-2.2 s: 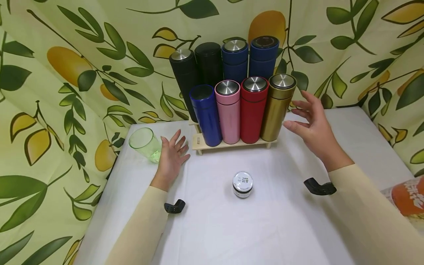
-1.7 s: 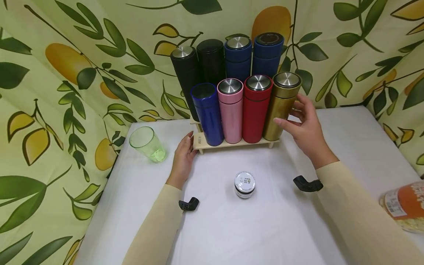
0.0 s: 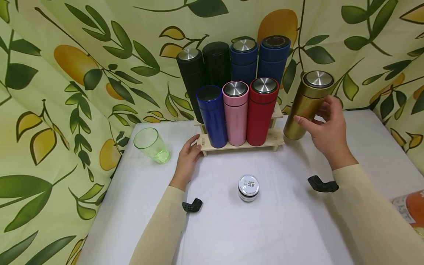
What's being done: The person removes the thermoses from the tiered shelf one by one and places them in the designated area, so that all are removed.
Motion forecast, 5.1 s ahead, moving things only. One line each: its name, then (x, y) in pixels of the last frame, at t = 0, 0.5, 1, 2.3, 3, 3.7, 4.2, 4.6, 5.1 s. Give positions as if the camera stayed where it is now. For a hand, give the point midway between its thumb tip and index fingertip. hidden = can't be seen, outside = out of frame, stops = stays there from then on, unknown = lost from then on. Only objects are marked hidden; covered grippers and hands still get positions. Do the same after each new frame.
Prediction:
gold thermos: (307, 106) (316, 102) (316, 102) (315, 105) stops
red thermos: (261, 112) (261, 112) (261, 112) (261, 112) (261, 112) (261, 112) (261, 113) (263, 115) (277, 117)
right hand: (312, 104) (323, 98) (323, 98) (341, 96) (323, 97) (269, 109) (264, 109) (266, 111) (281, 115)

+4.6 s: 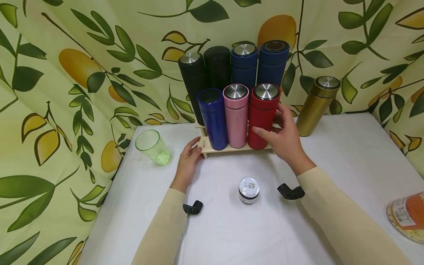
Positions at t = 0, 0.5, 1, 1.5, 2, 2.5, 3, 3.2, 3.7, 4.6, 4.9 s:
red thermos: (263, 117) (277, 119) (309, 113) (342, 111) (353, 108) (347, 107) (343, 104) stops
right hand: (266, 113) (281, 117) (314, 113) (348, 110) (361, 107) (357, 104) (352, 102) (351, 101) (352, 102) (372, 102) (372, 99)

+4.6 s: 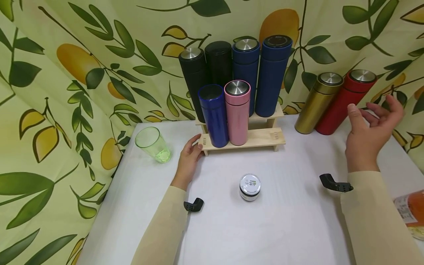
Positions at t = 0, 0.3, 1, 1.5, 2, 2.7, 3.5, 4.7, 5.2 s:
pink thermos: (238, 113) (238, 113) (238, 113) (238, 113) (238, 113) (238, 113) (243, 114) (297, 109) (320, 111)
right hand: (376, 99) (376, 96) (312, 103) (269, 113) (247, 113) (242, 113) (247, 115) (300, 111) (324, 112)

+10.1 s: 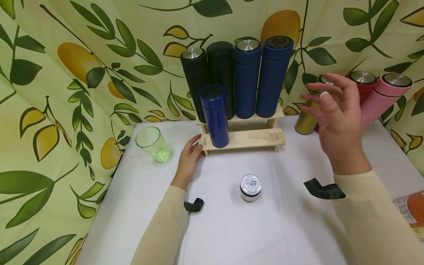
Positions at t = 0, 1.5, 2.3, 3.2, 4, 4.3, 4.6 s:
glossy blue thermos: (216, 116) (216, 116) (215, 117) (245, 114) (301, 114) (313, 114) (311, 116)
right hand: (326, 83) (217, 102) (216, 106) (250, 99) (313, 101) (325, 101) (323, 103)

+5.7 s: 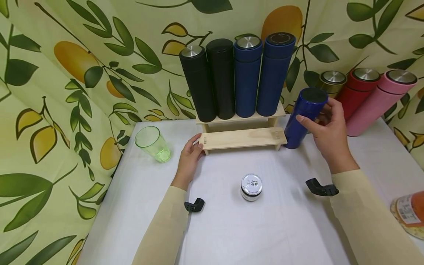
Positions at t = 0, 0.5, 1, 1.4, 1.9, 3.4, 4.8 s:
right hand: (316, 104) (330, 100) (347, 79) (335, 62) (304, 50) (286, 48) unknown

